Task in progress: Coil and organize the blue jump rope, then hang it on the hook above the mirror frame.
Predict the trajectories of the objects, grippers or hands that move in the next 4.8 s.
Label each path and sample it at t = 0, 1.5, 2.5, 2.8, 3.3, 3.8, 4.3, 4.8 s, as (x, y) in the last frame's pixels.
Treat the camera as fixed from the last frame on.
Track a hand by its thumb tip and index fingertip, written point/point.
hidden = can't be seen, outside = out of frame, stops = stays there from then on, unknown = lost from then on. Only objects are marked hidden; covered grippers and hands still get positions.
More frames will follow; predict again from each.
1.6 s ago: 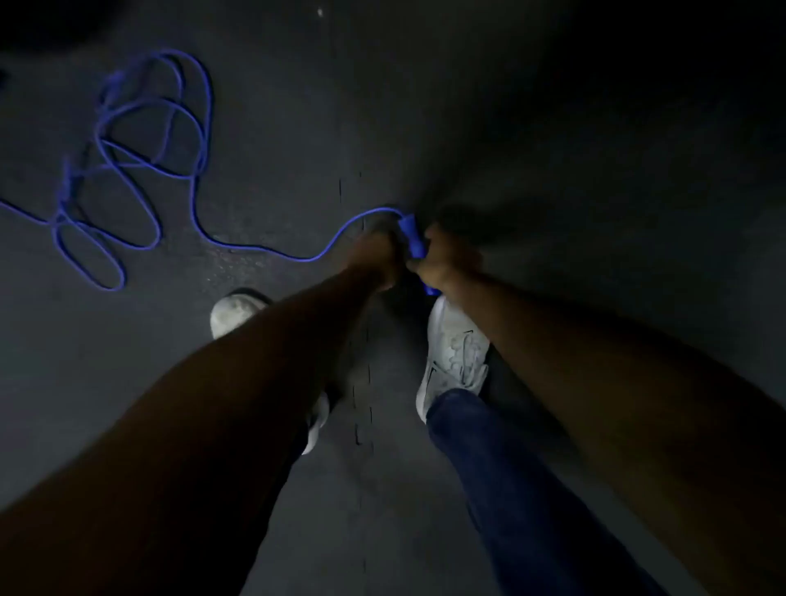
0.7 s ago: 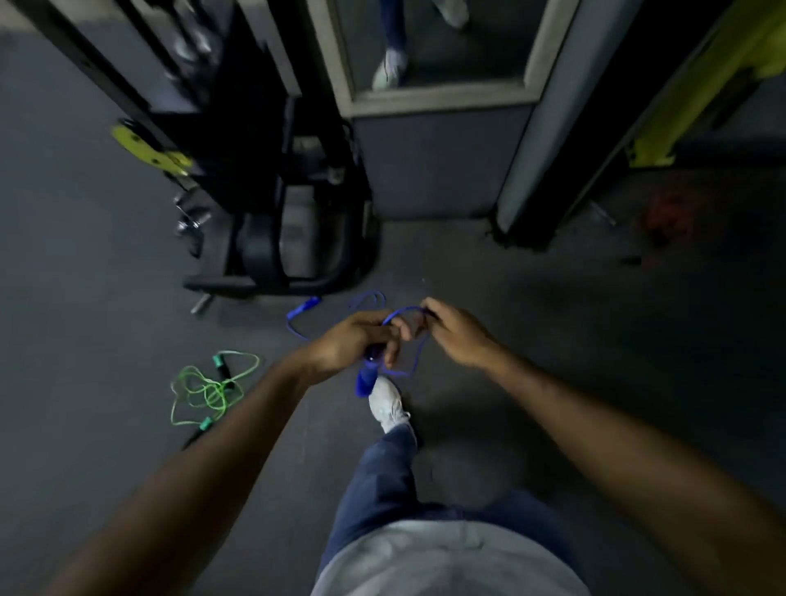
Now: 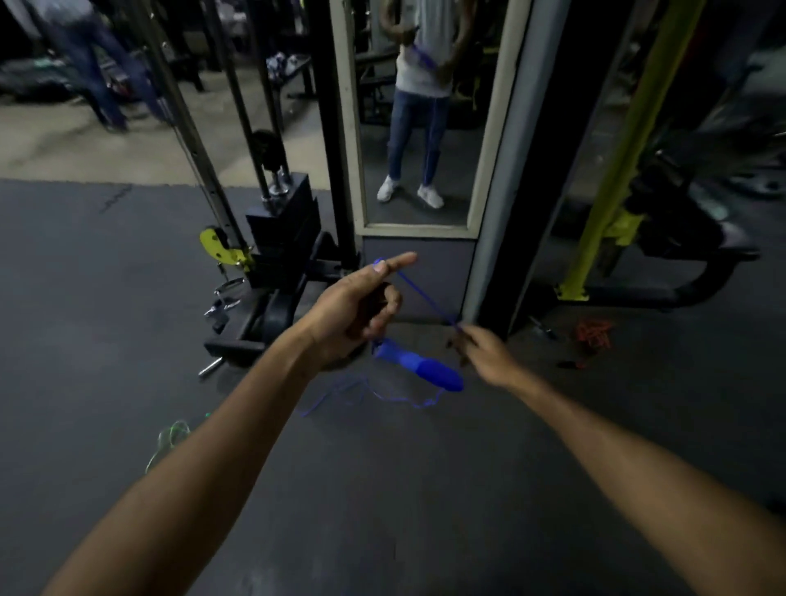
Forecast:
blue jump rope: (411, 301) (319, 481) (354, 419) (332, 439) (317, 421) (292, 406) (301, 427) (280, 373)
left hand: (386, 269)/(414, 263) (344, 421)/(368, 427) (344, 387)/(364, 406) (357, 425)/(379, 420) (330, 386)/(352, 376) (305, 420)/(313, 426) (323, 420)/(349, 421) (275, 333)/(297, 309)
right hand: (454, 334)/(450, 346) (326, 496)/(338, 492) (407, 422)/(385, 439) (320, 469)/(329, 454) (333, 502)/(346, 499) (339, 374)/(339, 391) (298, 485)/(309, 473) (324, 400)/(334, 434)

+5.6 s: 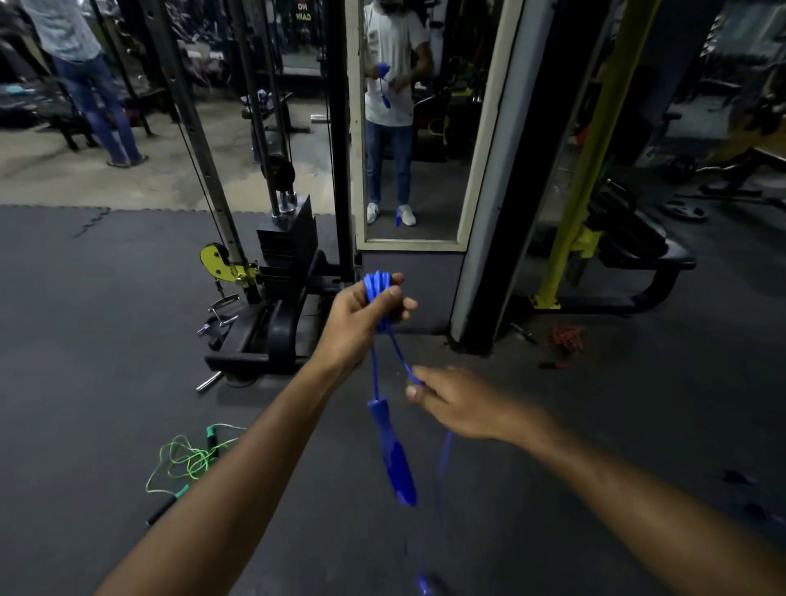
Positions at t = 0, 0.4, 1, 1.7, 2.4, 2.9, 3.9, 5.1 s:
blue jump rope: (381, 317) (430, 332) (430, 350) (415, 337) (431, 342) (433, 345) (427, 221) outside
left hand: (395, 290)/(403, 280) (451, 335)/(453, 343) (435, 329)/(449, 350) (426, 325)/(427, 348) (449, 338)/(453, 330) (451, 350)/(449, 358) (452, 212)/(456, 223) outside
right hand: (407, 393)/(423, 404) (444, 304)/(447, 299) (446, 345)/(446, 338) (426, 370)/(429, 368) (446, 377)/(451, 372) (454, 327)/(454, 343) (449, 208)/(437, 211) outside

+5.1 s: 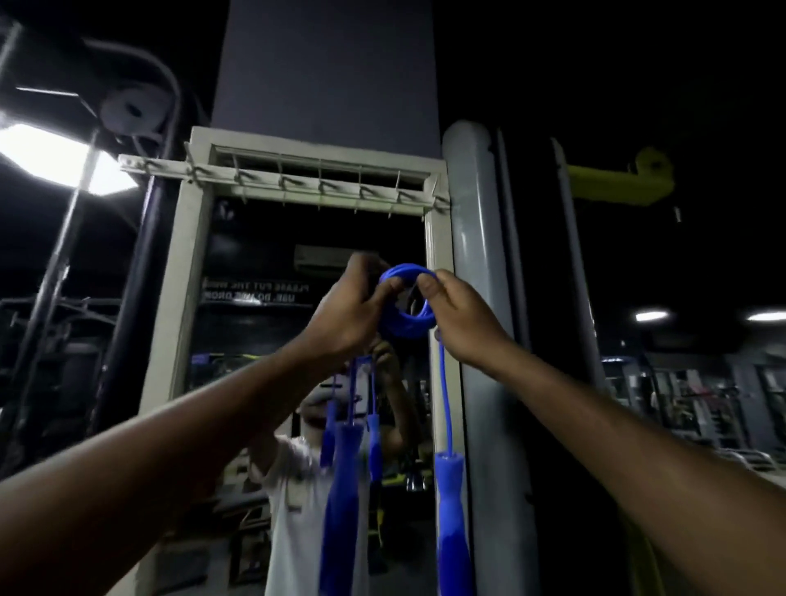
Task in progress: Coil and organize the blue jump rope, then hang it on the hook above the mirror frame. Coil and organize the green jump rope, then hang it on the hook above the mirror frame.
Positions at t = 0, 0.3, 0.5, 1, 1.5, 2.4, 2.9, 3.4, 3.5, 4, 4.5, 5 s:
blue jump rope: (405, 326) (418, 242) (427, 219) (436, 207) (441, 210) (439, 222) (435, 222) (424, 339) (424, 339) hidden hidden hidden
left hand: (400, 274)/(392, 276) (412, 204)/(404, 209) (424, 183)/(415, 192) (429, 191)/(424, 181) (429, 189)/(426, 188) (434, 223)/(433, 194) (427, 230)/(421, 213) (414, 520)/(413, 507) outside unknown
right hand: (420, 274)/(417, 299) (431, 200)/(424, 222) (439, 175)/(435, 191) (449, 176)/(451, 173) (451, 191)/(451, 182) (459, 228)/(453, 208) (459, 221)/(450, 207) (441, 490)/(429, 484) outside unknown

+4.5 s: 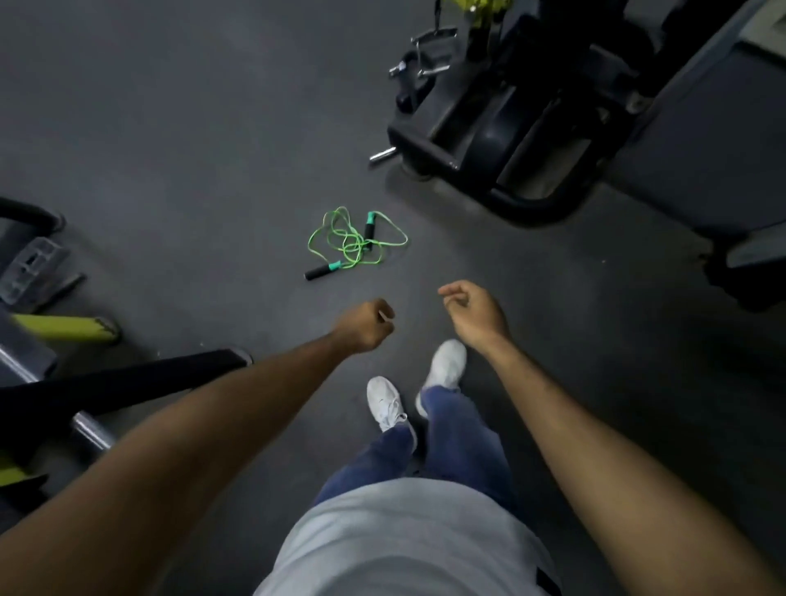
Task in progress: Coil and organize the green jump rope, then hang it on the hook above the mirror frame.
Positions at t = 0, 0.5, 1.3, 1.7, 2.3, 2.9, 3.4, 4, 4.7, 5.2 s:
green jump rope with black handles: (351, 242) (351, 242) (326, 229) (352, 278) (654, 517) outside outside outside outside outside
left hand: (392, 326)/(391, 319) (336, 277)/(329, 265) (332, 257)/(333, 261) (339, 248)/(348, 255) (457, 440)/(465, 455) outside outside outside outside outside
right hand: (451, 304)/(436, 298) (375, 269)/(366, 268) (360, 265)/(354, 263) (387, 258)/(400, 231) outside outside outside outside outside outside

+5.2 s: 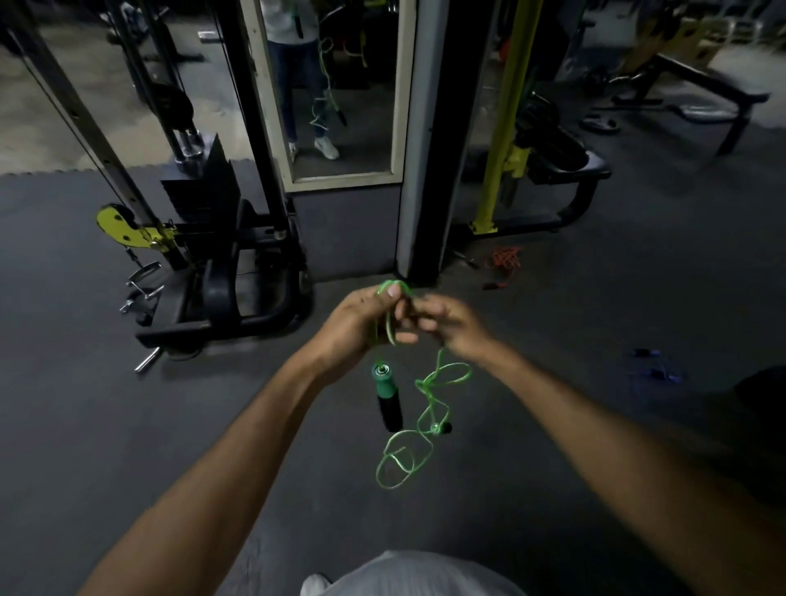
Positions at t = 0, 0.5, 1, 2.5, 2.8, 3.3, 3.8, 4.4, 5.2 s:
green jump rope with black handles: (424, 381) (406, 352) (434, 366) (416, 334) (381, 331) (370, 290) (401, 333) (412, 330) (395, 322)
left hand: (401, 289)/(403, 317) (399, 301)/(408, 285) (396, 279)/(419, 279) (410, 286)/(409, 298) (378, 271)/(385, 279) (314, 284)/(322, 296) (330, 272)/(343, 282) (383, 271)/(386, 285) (313, 273)/(316, 287)
right hand: (409, 302)/(412, 318) (403, 347)/(401, 350) (429, 337)/(428, 347) (411, 351)/(432, 328) (370, 329)/(380, 331) (400, 301)/(392, 312) (408, 321)/(409, 324) (426, 384)/(419, 375) (449, 402)/(461, 396)

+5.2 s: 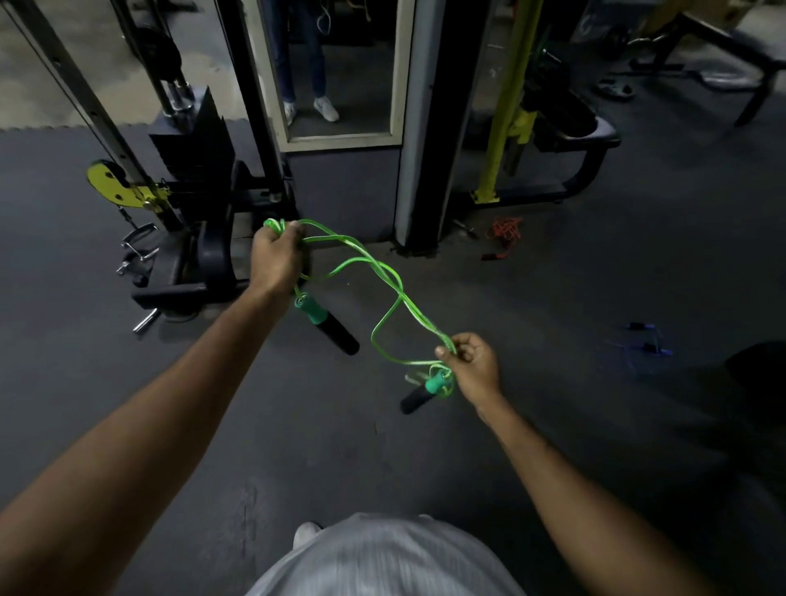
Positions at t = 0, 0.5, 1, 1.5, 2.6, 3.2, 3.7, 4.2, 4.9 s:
green jump rope with black handles: (381, 276) (393, 297) (369, 304) (335, 303) (387, 321) (387, 337) (386, 345) (388, 310) (374, 328)
left hand: (296, 223)/(298, 236) (320, 226)/(325, 245) (349, 229)/(353, 243) (295, 214)/(297, 230) (301, 269)/(292, 285) (386, 285)/(374, 298) (307, 239)/(315, 254) (354, 251)/(354, 272) (357, 250)/(381, 250)
right hand: (434, 358)/(446, 352) (455, 336)/(447, 336) (388, 320)/(390, 310) (347, 347)/(346, 350) (512, 318)/(512, 324) (393, 330)/(387, 329) (464, 399)/(457, 397) (374, 301)/(372, 317) (383, 323)/(390, 345)

